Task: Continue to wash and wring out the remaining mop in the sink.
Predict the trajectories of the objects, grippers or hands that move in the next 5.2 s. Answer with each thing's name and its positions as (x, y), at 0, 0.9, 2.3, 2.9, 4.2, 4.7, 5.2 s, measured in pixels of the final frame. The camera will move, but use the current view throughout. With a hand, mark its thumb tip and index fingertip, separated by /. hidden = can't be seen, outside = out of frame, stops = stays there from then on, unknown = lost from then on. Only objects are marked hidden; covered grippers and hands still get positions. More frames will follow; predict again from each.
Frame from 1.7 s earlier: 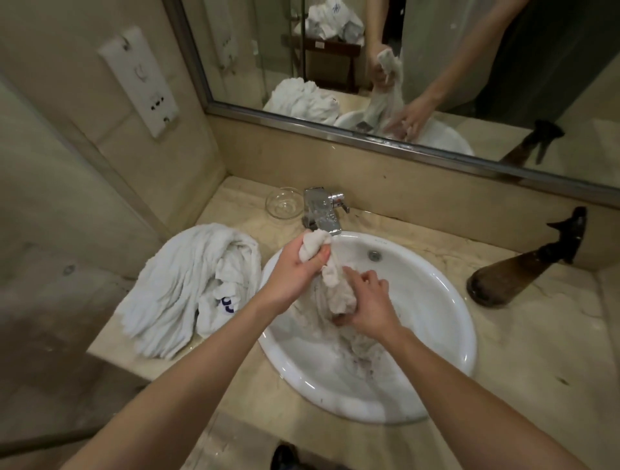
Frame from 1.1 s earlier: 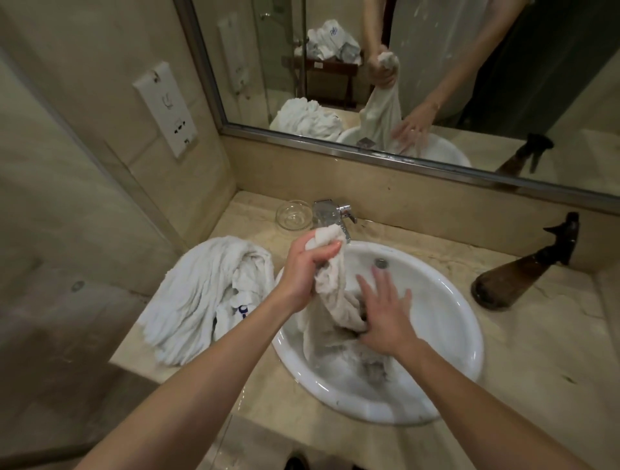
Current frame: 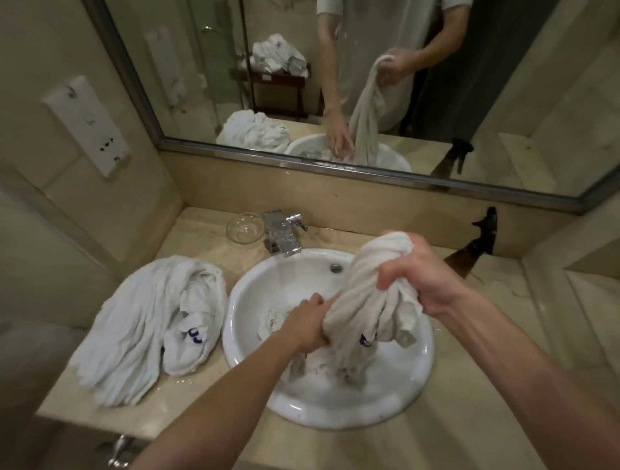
wet white towel: (363, 302) (311, 307) (319, 323) (314, 320) (318, 283) (330, 239) (295, 247)
left hand: (332, 339)/(337, 295) (312, 265)/(324, 255) (304, 272)/(308, 271) (316, 291)/(309, 273) (335, 234)/(333, 218) (338, 142)/(342, 131) (268, 143)/(289, 138)
right hand: (380, 289)/(370, 258) (320, 345)/(339, 277) (368, 323)/(368, 323) (314, 298)/(325, 283) (322, 325)/(322, 263) (269, 309)/(288, 262) (292, 309)/(297, 267)

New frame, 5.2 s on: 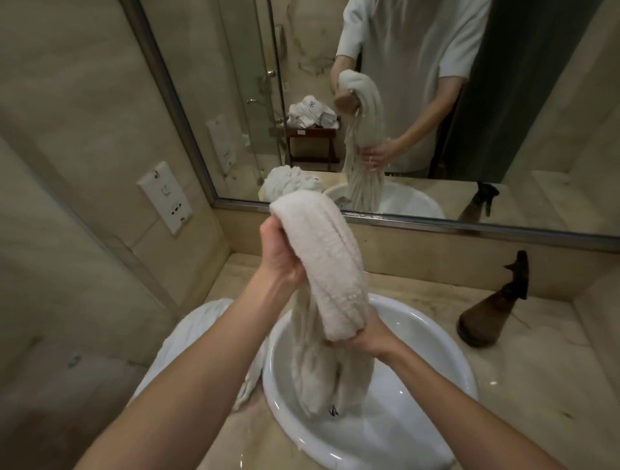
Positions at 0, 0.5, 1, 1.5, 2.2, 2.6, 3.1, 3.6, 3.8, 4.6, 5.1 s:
wet white towel: (327, 296) (360, 333) (375, 358) (370, 366) (375, 346) (373, 362) (368, 359) (367, 346) (366, 343) (364, 359) (375, 356)
left hand: (304, 212)/(320, 210) (293, 316)/(323, 307) (348, 379)/(357, 372) (319, 343)/(355, 369) (325, 344)/(333, 308) (323, 298)/(341, 273) (345, 300)/(349, 266) (351, 296)/(347, 260) (343, 301)/(346, 269) unknown
right hand: (326, 351)/(330, 312) (378, 331)/(377, 312) (397, 330)/(409, 326) (403, 346)/(402, 326) (393, 365)/(384, 334) (385, 369)/(369, 341) (376, 376)/(359, 338) (376, 406)/(364, 338) (351, 390)/(366, 329) (399, 354)/(380, 305) (407, 344)/(407, 320)

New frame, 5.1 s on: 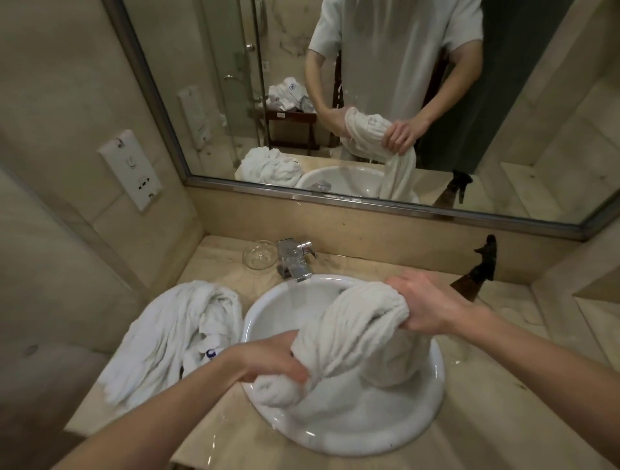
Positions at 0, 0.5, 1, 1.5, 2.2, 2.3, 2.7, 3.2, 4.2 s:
wet white towel: (351, 334) (360, 327) (345, 333) (334, 326) (354, 345) (357, 351) (355, 332) (353, 326) (344, 341)
left hand: (310, 382)/(321, 354) (308, 303)/(308, 272) (312, 292)/(311, 256) (321, 279)/(308, 257) (325, 342)/(346, 276) (329, 351)/(343, 298) (344, 339)/(349, 304) (335, 320)/(339, 290) (326, 336)/(342, 337)
right hand: (382, 322)/(383, 300) (374, 354)/(365, 337) (353, 356)/(332, 343) (339, 345)/(319, 335) (345, 340)/(349, 325) (346, 344)/(350, 330) (342, 350)/(348, 303) (358, 357)/(361, 315) (362, 315)/(361, 294)

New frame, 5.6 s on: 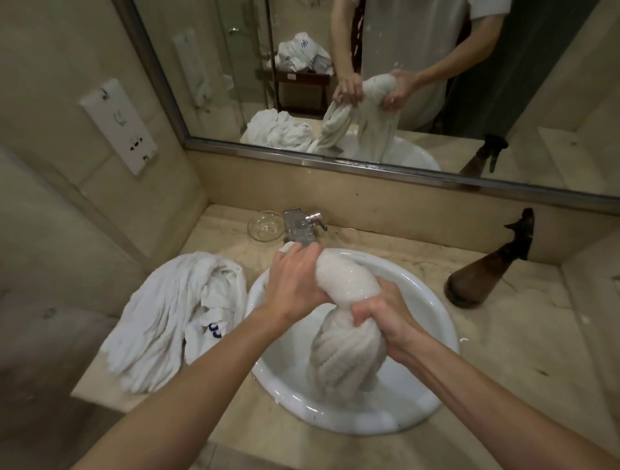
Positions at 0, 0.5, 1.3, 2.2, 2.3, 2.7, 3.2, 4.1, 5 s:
wet white towel: (346, 310) (341, 313) (334, 286) (373, 320) (372, 314) (378, 312) (362, 310) (374, 269) (360, 271)
left hand: (342, 297)/(319, 263) (326, 292)/(315, 268) (306, 313)/(302, 263) (382, 359)/(398, 325) (381, 344)/(387, 308) (339, 305)/(345, 262) (347, 287)/(349, 251) (398, 316)/(380, 290) (406, 320)/(379, 276)
right hand: (356, 322)/(344, 294) (333, 333)/(341, 296) (360, 309)/(353, 267) (401, 285)/(382, 251) (401, 284)/(374, 241) (396, 330)/(389, 311) (375, 322)/(356, 301) (383, 279)/(379, 255) (361, 282)/(371, 259)

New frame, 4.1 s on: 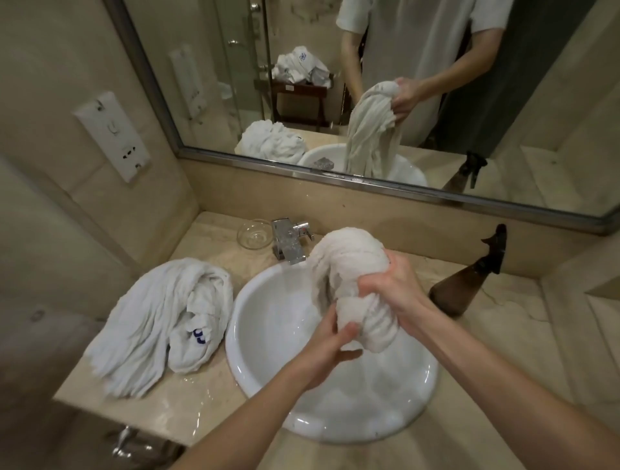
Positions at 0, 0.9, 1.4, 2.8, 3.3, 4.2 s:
wet white towel: (351, 279) (338, 281) (336, 296) (320, 271) (306, 281) (315, 273)
left hand: (369, 325)/(358, 300) (379, 329)/(358, 286) (320, 365)/(309, 347) (329, 265)/(326, 260) (317, 271)/(314, 273) (324, 276)/(315, 258)
right hand: (357, 289)/(355, 266) (338, 291)/(347, 270) (345, 318)/(359, 300) (319, 277)/(336, 274) (304, 300)/(323, 275) (307, 320)/(328, 295)

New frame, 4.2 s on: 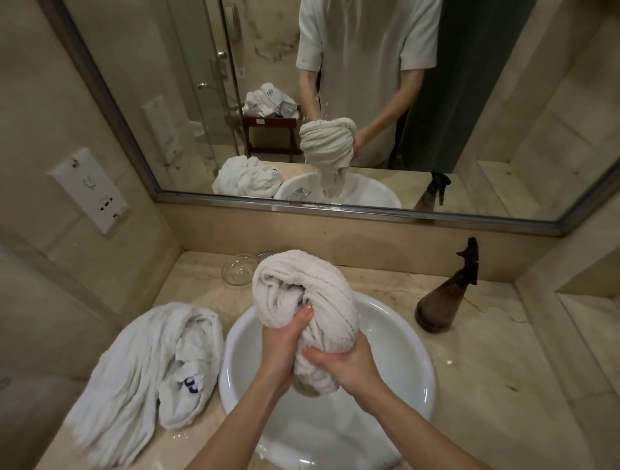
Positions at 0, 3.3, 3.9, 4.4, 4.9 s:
wet white towel: (305, 305) hidden hidden (402, 347) (502, 383)

